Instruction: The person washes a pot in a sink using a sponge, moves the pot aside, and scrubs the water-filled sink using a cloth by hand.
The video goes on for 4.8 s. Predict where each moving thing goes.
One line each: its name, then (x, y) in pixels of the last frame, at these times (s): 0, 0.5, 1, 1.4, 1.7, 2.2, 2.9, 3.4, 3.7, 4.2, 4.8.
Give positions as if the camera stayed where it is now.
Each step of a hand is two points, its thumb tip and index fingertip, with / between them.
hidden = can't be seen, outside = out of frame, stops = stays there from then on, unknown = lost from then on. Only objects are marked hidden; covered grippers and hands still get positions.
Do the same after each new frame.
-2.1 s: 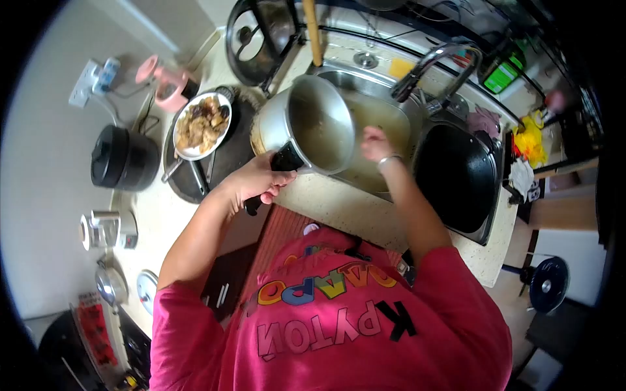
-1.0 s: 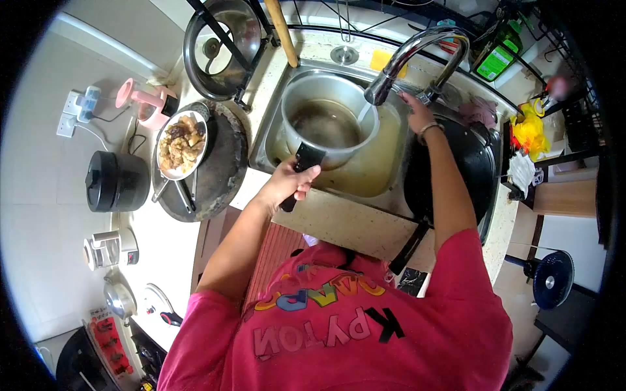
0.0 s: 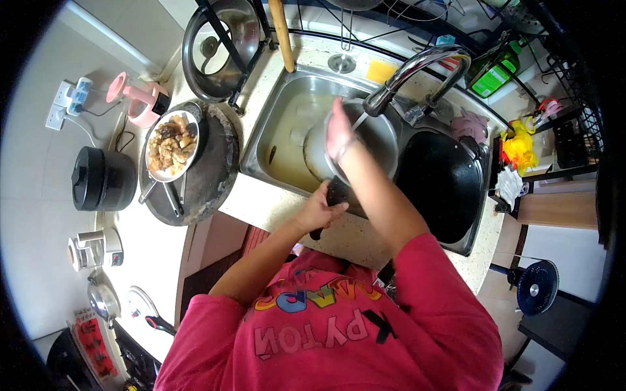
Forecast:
metal pot with black handle: (354, 145) (344, 148) (348, 136) (350, 149) (365, 145) (322, 140) (295, 157) (280, 164) (275, 168) (251, 189) (253, 195)
yellow sponge: (381, 71) (381, 71) (381, 71) (381, 71) (377, 73) (364, 85) (346, 116) (350, 120) (320, 135) (254, 171) (253, 158)
left hand: (348, 206)/(338, 181) (328, 203)/(324, 188) (347, 185)/(340, 174) (345, 174)/(341, 178) (354, 185)/(346, 184) (316, 197)/(307, 177) (286, 220)/(278, 206) (273, 221)/(265, 213) (269, 232)/(263, 220) (236, 244)/(240, 244) (244, 245)/(253, 251)
right hand: (339, 95)/(313, 102) (342, 131)/(331, 129) (324, 131)/(325, 143) (367, 97)/(370, 91) (382, 82)/(385, 71) (375, 90)/(366, 83) (352, 94)/(342, 106) (356, 104)/(353, 98) (335, 119)/(338, 124) (266, 179)/(251, 175) (252, 165)/(257, 166)

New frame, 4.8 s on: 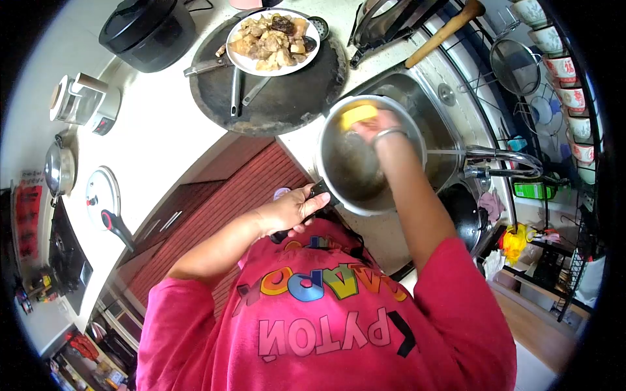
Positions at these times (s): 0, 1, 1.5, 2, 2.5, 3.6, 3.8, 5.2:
metal pot with black handle: (370, 154) (374, 156) (378, 157) (385, 151) (383, 153) (373, 154) (383, 161) (419, 74)
yellow sponge: (358, 115) hidden hidden (360, 131) (434, 130) (393, 132) hidden (440, 154)
left hand: (329, 196)/(322, 204) (335, 199)/(319, 211) (336, 193)/(321, 203) (354, 193)/(334, 201) (347, 191)/(334, 201) (332, 193)/(322, 186) (341, 197)/(326, 204) (380, 130)/(402, 105)
right hand: (356, 121)/(353, 124) (346, 147)/(345, 145) (379, 189)/(367, 173) (345, 138)/(358, 110) (427, 139)/(413, 118) (368, 145)/(369, 143) (377, 181)/(382, 179) (447, 125)/(434, 124)

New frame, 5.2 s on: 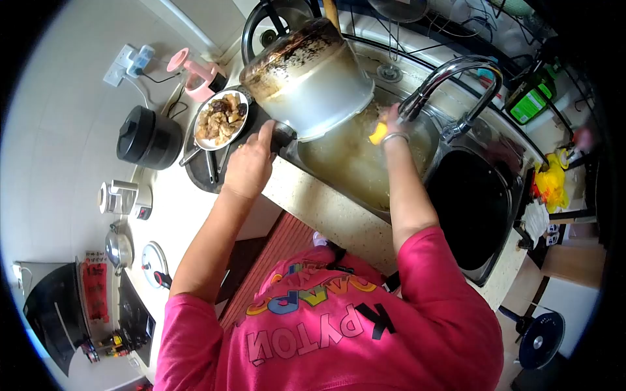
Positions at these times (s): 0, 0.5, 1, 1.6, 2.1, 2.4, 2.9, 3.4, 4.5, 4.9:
metal pot with black handle: (308, 80) (300, 91) (182, 136) (153, 232) stops
yellow sponge: (379, 133) (411, 129) (405, 108) (378, 143) (366, 166) (322, 148) (310, 81) stops
thin grey cloth: hidden hidden hidden hidden hidden hidden hidden (395, 160) (403, 170) (402, 171)
left hand: (265, 150)/(269, 122) (255, 167)/(257, 135) (176, 215)/(184, 208) (158, 259)/(160, 261) (164, 265)/(165, 264) (157, 230)/(148, 221) (231, 223)/(222, 202) (278, 158)/(272, 124) (275, 153)/(274, 126) (275, 153)/(274, 126)
right hand: (393, 101)/(382, 109) (392, 116)/(398, 114) (415, 100)/(409, 89) (372, 100)/(374, 106) (376, 153)/(382, 151) (337, 135)/(343, 131) (323, 100)/(334, 82) (365, 161)/(367, 156) (366, 154)/(369, 152) (366, 153)/(370, 151)

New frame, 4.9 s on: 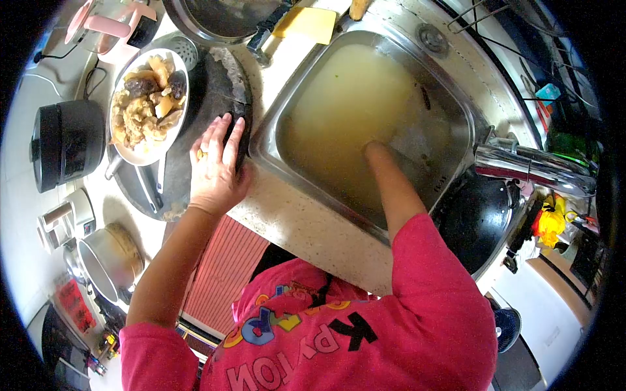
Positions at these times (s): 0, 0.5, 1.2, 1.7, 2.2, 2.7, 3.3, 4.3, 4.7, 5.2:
thin grey cloth: (406, 158) (405, 158) (405, 149) (405, 140) (416, 142) (411, 143) (412, 142) (415, 143) (418, 144) (409, 143)
right hand: (362, 126)/(366, 122) (362, 126)/(366, 123) (365, 132)/(369, 129) (369, 131)/(373, 128) (372, 136)/(377, 135) (372, 137)/(377, 135) (375, 140)/(380, 139) (375, 142)/(380, 142) (373, 141)/(379, 141) (366, 136)/(372, 137)

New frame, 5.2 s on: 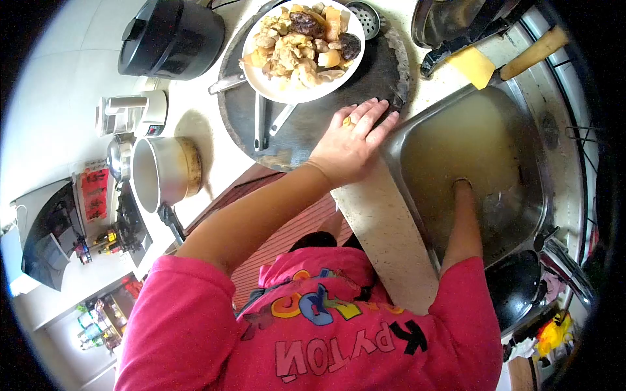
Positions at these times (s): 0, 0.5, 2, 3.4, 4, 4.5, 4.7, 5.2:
thin grey cloth: (487, 203) (484, 210) (482, 218) (485, 236) stops
left hand: (370, 153)/(396, 114) (367, 155)/(395, 114) (376, 150)/(398, 114) (371, 157)/(404, 126) (320, 300)/(332, 281) (319, 342)/(319, 332) (332, 375)/(331, 368) (332, 376)/(336, 371)
right hand: (457, 178)/(461, 181) (459, 185)/(462, 188) (443, 172)/(447, 176) (451, 270)/(451, 266) (479, 364)/(478, 363) (497, 325)/(498, 322) (497, 326)/(501, 324) (501, 328)/(504, 324)

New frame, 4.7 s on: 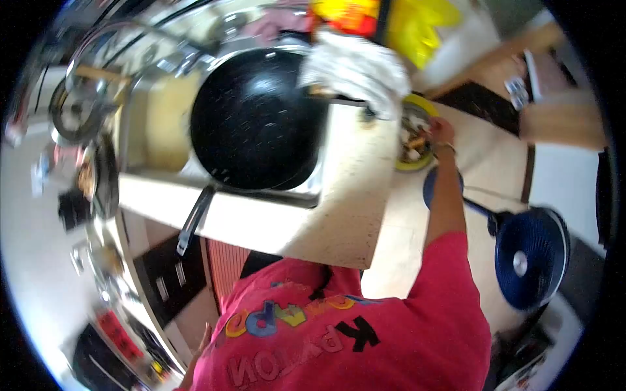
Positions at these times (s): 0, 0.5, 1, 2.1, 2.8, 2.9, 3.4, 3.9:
thin grey cloth: (188, 125) (188, 125) (188, 125) (214, 118) (216, 133) (216, 135) (218, 145) (215, 145)
left hand: (211, 324)/(218, 321) (216, 327)/(229, 324) (198, 311)/(199, 314) (130, 174)/(131, 170) stops
right hand: (428, 125)/(430, 118) (436, 120)/(434, 113) (459, 123)/(467, 111) (206, 124)/(210, 114) (202, 134)/(209, 132) (202, 133)/(209, 131) (204, 131)/(210, 129) (202, 127)/(208, 126)

